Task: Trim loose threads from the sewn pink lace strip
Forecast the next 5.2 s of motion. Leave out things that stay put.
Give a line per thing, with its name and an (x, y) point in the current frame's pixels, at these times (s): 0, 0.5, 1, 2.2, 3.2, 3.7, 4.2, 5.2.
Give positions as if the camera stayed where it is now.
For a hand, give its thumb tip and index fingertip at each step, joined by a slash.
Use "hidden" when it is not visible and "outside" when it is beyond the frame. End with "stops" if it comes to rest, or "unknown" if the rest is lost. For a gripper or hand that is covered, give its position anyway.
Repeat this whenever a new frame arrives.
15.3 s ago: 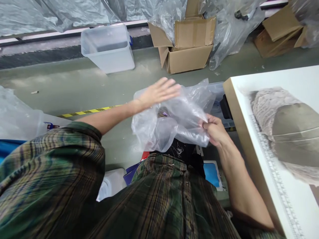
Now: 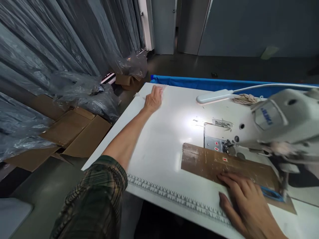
pink lace strip: (157, 91) (204, 181) (200, 174) (183, 175) (188, 175) (187, 175) (189, 170) (196, 180)
blue thread snips: (270, 193) (270, 193) (253, 185) (215, 161) (196, 237) (182, 231) (184, 233) outside
left hand: (162, 93)/(163, 91) (221, 230)/(227, 186) (128, 195)/(127, 175) outside/(189, 230) outside outside outside outside
right hand: (222, 196)/(219, 180) (243, 198)/(234, 179) (266, 206)/(261, 203) (209, 171)/(197, 159) outside (181, 236)/outside outside outside

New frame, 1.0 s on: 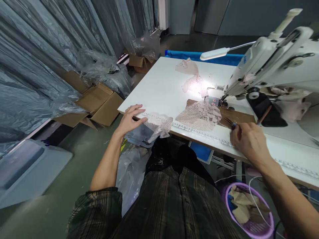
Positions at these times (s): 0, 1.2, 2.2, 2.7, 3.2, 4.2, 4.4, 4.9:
pink lace strip: (194, 114) (182, 107) (186, 109) (184, 110) (187, 107) (190, 111) (196, 107) (196, 113)
blue thread snips: (231, 124) (204, 96) (186, 147) (178, 146) (179, 148) (196, 147) (191, 149) (193, 174)
left hand: (146, 119)/(144, 113) (180, 144)/(182, 140) (176, 148)/(174, 146) (175, 147)/(173, 148) (176, 148)/(174, 149) (184, 160)/(180, 168) (187, 174)/(183, 174) (183, 154)/(183, 154)
right hand: (235, 129)/(232, 131) (198, 97)/(192, 94) (184, 149)/(177, 149) (177, 143)/(177, 152) (178, 146)/(180, 155) (183, 149)/(187, 148) (184, 150)/(185, 151) (185, 176)/(182, 175)

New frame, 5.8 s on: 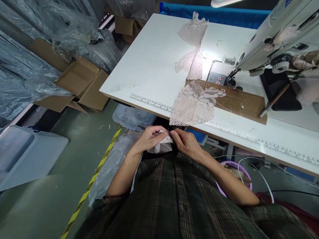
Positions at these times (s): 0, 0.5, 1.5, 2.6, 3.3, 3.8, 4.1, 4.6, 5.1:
pink lace strip: (194, 83) (194, 83) (183, 84) (185, 83) (185, 90) (187, 89) (188, 85) (187, 79) (187, 79)
blue thread snips: (173, 135) (172, 140) (177, 155) (168, 138) (185, 140) (181, 138) (177, 136) (174, 136) (172, 140)
left hand: (170, 134)/(169, 137) (165, 135)/(163, 128) (158, 132)/(178, 136) (160, 139)/(162, 137) (175, 146)/(176, 144) (173, 142)/(171, 141) (170, 139)/(167, 140) (169, 139)/(166, 140) (161, 133)/(160, 128)
right hand: (171, 133)/(175, 142) (167, 144)/(171, 144) (166, 160)/(170, 165) (160, 142)/(160, 141) (185, 144)/(180, 146) (179, 135)/(174, 141) (177, 133)/(175, 141) (172, 138)/(175, 145) (168, 142)/(172, 144)

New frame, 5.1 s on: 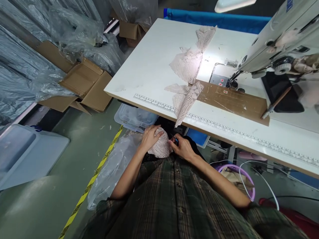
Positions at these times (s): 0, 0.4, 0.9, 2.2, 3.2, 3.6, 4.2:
pink lace strip: (189, 80) (189, 81) (195, 88) (192, 89) (197, 91) (195, 92) (196, 88)
blue thread snips: (174, 140) (192, 140) (185, 144) (177, 139) (197, 135) (183, 160) (176, 138)
left hand: (163, 134)/(162, 129) (181, 130)/(175, 136) (174, 160)/(172, 152) (177, 141)/(173, 144) (184, 162)/(177, 168) (174, 138)/(182, 146) (174, 140)/(171, 139)
right hand: (170, 142)/(174, 144) (185, 142)/(187, 146) (177, 145)/(177, 146) (176, 138)/(180, 147) (185, 137)/(192, 136) (177, 163)/(175, 163) (176, 137)/(179, 147)

